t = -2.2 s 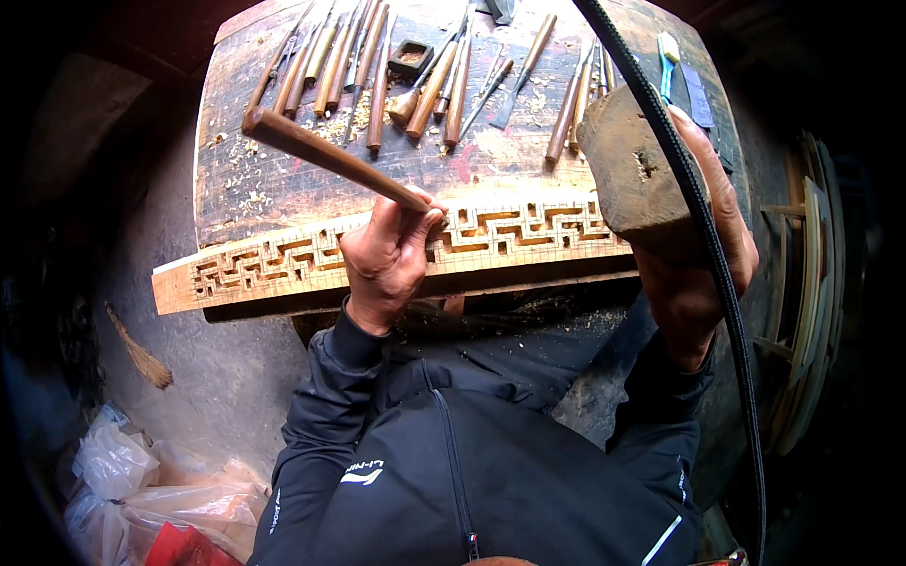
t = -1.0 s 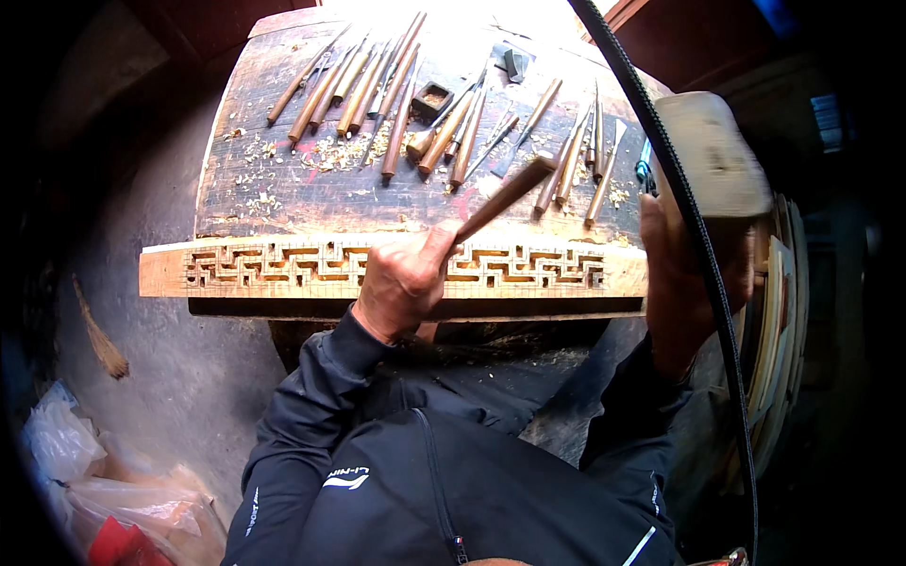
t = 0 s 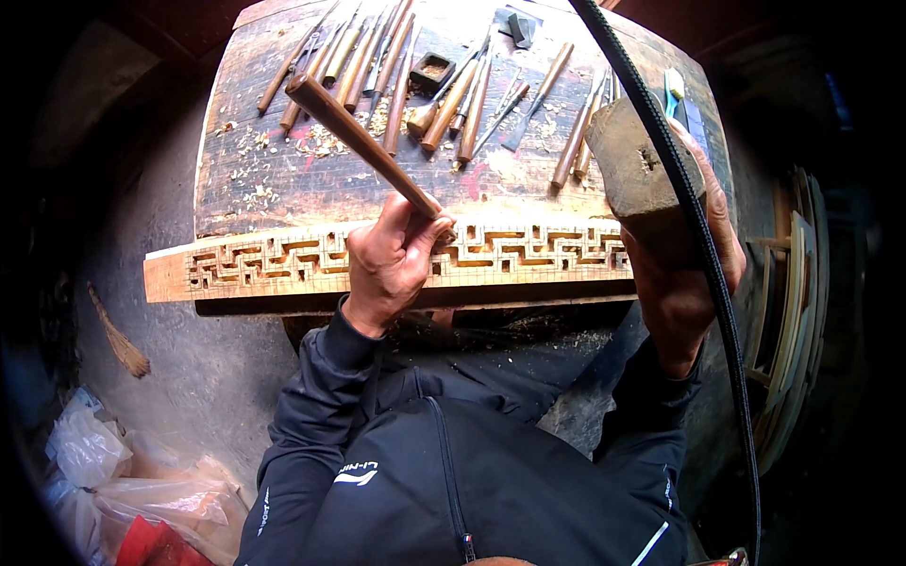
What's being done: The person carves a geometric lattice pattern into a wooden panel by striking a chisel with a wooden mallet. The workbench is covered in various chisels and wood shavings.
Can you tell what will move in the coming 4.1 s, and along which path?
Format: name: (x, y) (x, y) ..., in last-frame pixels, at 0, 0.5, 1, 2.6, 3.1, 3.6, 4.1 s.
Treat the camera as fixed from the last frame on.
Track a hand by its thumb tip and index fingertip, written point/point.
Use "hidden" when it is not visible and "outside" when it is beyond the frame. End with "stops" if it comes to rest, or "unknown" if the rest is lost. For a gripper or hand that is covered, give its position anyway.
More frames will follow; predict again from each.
long wooden-handled chisel: (372, 151) (380, 155) (498, 165) (354, 172) (363, 172) (484, 190) (353, 164)
wooden block mallet: (646, 177) (639, 178) (676, 98) (653, 151) (647, 148) (744, 117) (753, 160)
left hand: (444, 220)/(432, 205) (440, 222)/(437, 206) (459, 227)/(463, 208) (428, 225)/(421, 197) (431, 222)/(426, 200) (454, 232)/(456, 215) (427, 213)/(420, 192)
right hand: (617, 216)/(675, 141) (608, 216)/(669, 138) (686, 168)/(712, 94) (629, 192)/(686, 116) (623, 191)/(680, 111) (699, 179)/(738, 107) (685, 201)/(755, 147)

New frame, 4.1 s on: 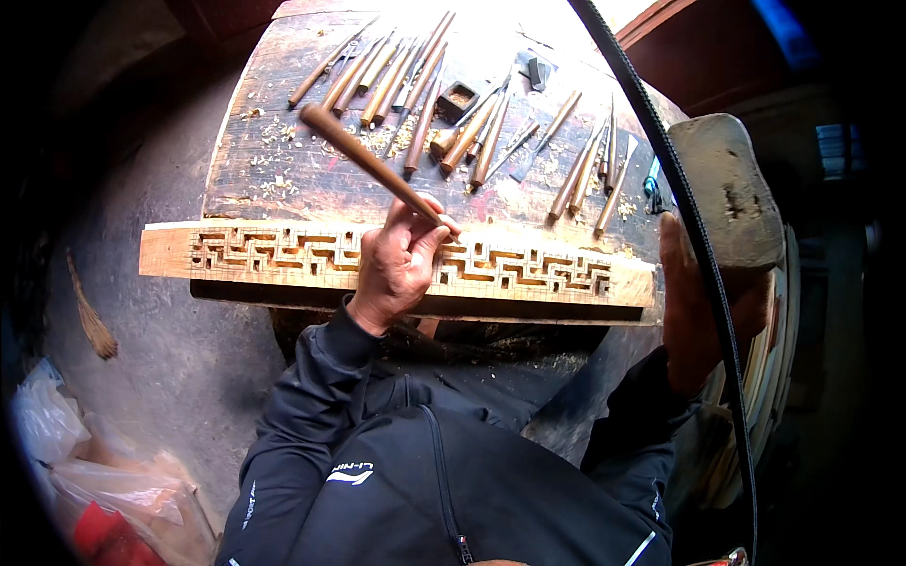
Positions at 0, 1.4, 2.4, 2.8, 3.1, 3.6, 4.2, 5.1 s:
long wooden-handled chisel: (379, 171) (517, 218) (394, 168) (401, 171) (488, 177) (523, 194) (478, 216) (282, 233)
wooden block mallet: (725, 201) (650, 182) (633, 211) (624, 212) (673, 172) (649, 160) (644, 201) (585, 259)
carved lattice wooden panel: (396, 260) (396, 260) (396, 260) (396, 260) (396, 260) (396, 260) (396, 260) (423, 263)
left hand: (441, 227)/(437, 206) (459, 247)/(478, 227) (451, 234)/(438, 208) (455, 236)/(443, 211) (467, 239)/(469, 217) (469, 238)/(483, 216) (453, 241)/(468, 220) (374, 245)/(357, 227)
right hand: (670, 230)/(728, 192) (638, 210)/(701, 145) (603, 232)/(668, 172) (597, 239)/(670, 173) (628, 203)/(709, 142) (669, 195)/(728, 150) (650, 214)/(682, 173) (573, 265)/(614, 240)

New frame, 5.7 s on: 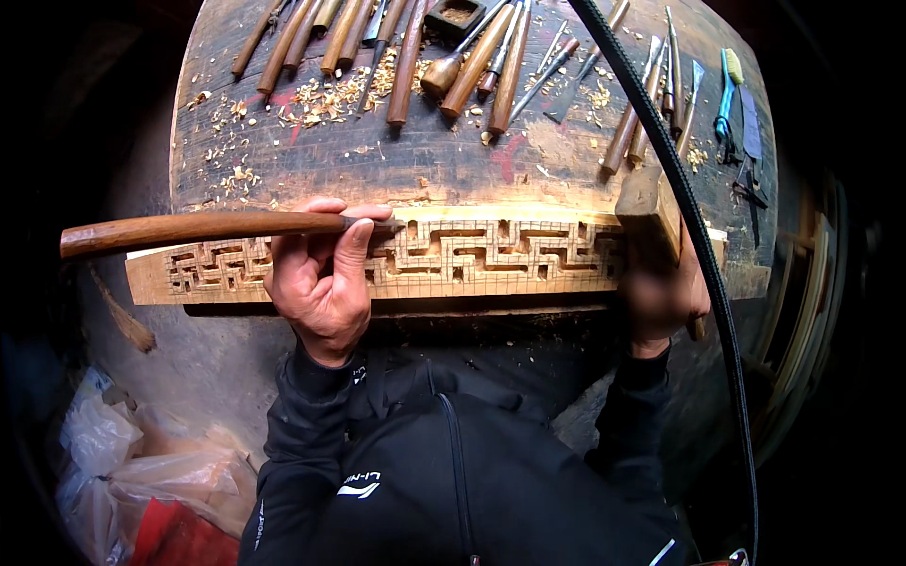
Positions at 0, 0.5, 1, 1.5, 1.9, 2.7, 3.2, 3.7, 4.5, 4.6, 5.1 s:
long wooden-handled chisel: (229, 225) (190, 270) (282, 264) (285, 272) (284, 270) (439, 236) (409, 219) (379, 203) (302, 229) (313, 226) (315, 232)
wooden block mallet: (648, 216) (651, 215) (647, 211) (646, 215) (645, 214) (740, 239) (557, 544) (501, 565) (685, 244) (660, 233) (683, 268)
carved lattice wooden panel: (425, 252) (404, 254) (425, 252) (480, 252) stops
left hand: (359, 221)/(333, 199) (283, 257)/(259, 233) (412, 278)/(388, 254) (417, 280)/(402, 260) (424, 281)/(416, 261) (430, 270)/(455, 255) (423, 264)/(452, 253) (424, 258)/(441, 236) (408, 255)/(402, 238) (419, 257)/(415, 240) (420, 260)/(415, 246)
right hand: (633, 231)/(683, 210) (631, 230)/(675, 208) (630, 231)/(673, 207) (636, 229)/(684, 206) (636, 227)/(684, 206) (686, 263)/(768, 227) unknown

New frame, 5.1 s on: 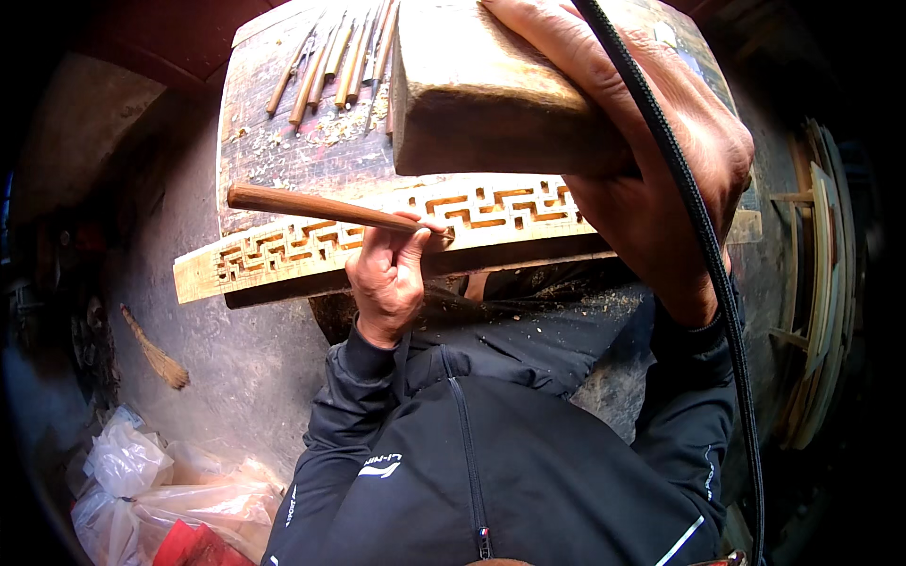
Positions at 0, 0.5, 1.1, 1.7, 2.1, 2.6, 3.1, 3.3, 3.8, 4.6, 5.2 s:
long wooden-handled chisel: (340, 212) (363, 208) (347, 193) (374, 180) (447, 177) (335, 177) (352, 171) (361, 160) (369, 146) (387, 136) (392, 158)
wooden block mallet: (498, 96) (433, 97) (473, 49) (489, 82) (510, 74) hidden hidden hidden hidden hidden hidden
left hand: (421, 230)/(415, 217) (433, 235)/(428, 216) (423, 222)/(418, 211) (429, 225)/(428, 209) (441, 231)/(441, 218) (421, 211)/(414, 199) (417, 215)/(411, 193) (418, 217)/(417, 193) (416, 208)/(417, 185) (424, 211)/(427, 185) (439, 226)/(433, 199)
right hand: (565, 106)/(506, 30) (531, 93)/(446, 3) (516, 82)/outside (542, 109)/(520, 7) (579, 79)/outside unknown

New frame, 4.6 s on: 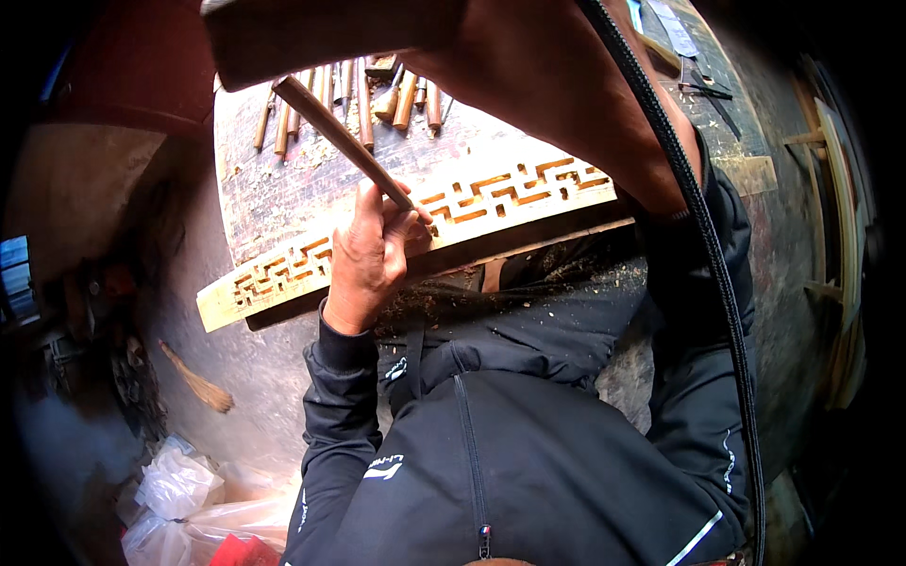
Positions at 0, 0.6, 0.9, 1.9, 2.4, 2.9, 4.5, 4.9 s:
long wooden-handled chisel: (354, 151) (363, 171) (353, 197) (310, 242) (324, 240) (346, 182) (338, 202) (377, 184)
left hand: (404, 215)/(401, 190) (422, 227)/(409, 202) (420, 229)/(406, 208) (393, 225)/(360, 214) (415, 231)/(384, 222) (436, 219)/(405, 209) (411, 224)/(396, 218) (435, 219)/(416, 218)

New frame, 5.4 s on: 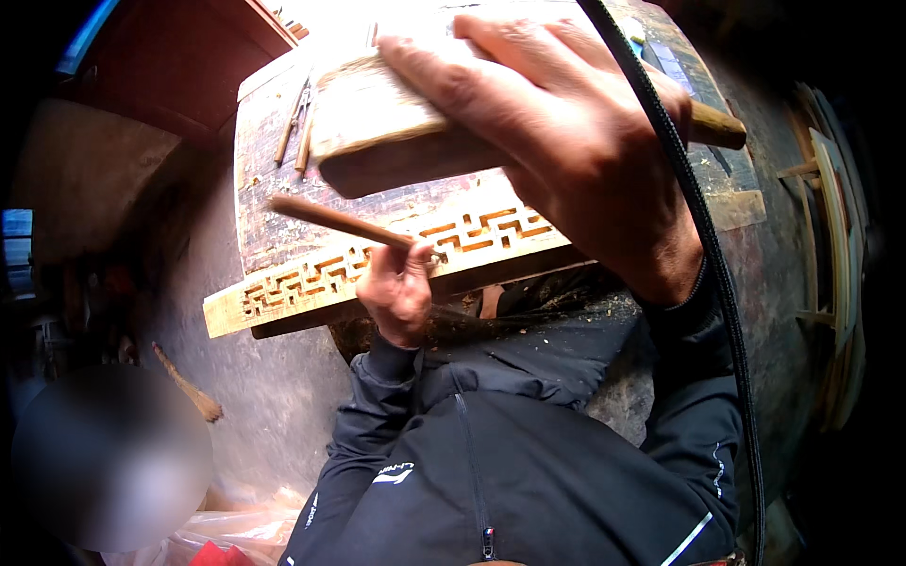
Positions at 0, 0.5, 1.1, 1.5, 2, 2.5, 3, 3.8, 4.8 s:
long wooden-handled chisel: (351, 225) (342, 237) (352, 228) (365, 230) (379, 237) (404, 228) (366, 245) (310, 241) (333, 224)
wooden block mallet: (418, 127) (431, 138) (432, 140) (404, 140) (358, 157) (356, 162) (506, 134) (564, 184) (558, 186)
carved lattice wooden panel: (464, 236) (464, 236) (464, 236) (464, 236) (464, 236) (464, 236) (464, 236) (448, 248) (461, 241)
left hand: (422, 241)/(412, 239) (416, 254)/(400, 237) (426, 254)/(409, 239) (427, 254)/(414, 241) (436, 256)/(421, 241) (440, 253)/(427, 238) (437, 259)/(420, 252) (390, 250)/(361, 231) (412, 256)/(402, 239)
right hand: (491, 82)/(420, 48) (488, 129)/(419, 75) (467, 147)/(420, 107) (454, 144)/(417, 107) (408, 108)/(383, 73) (422, 110)/(359, 71) (554, 150)/(515, 89) (581, 206)/(571, 152) (582, 204)/(571, 152)

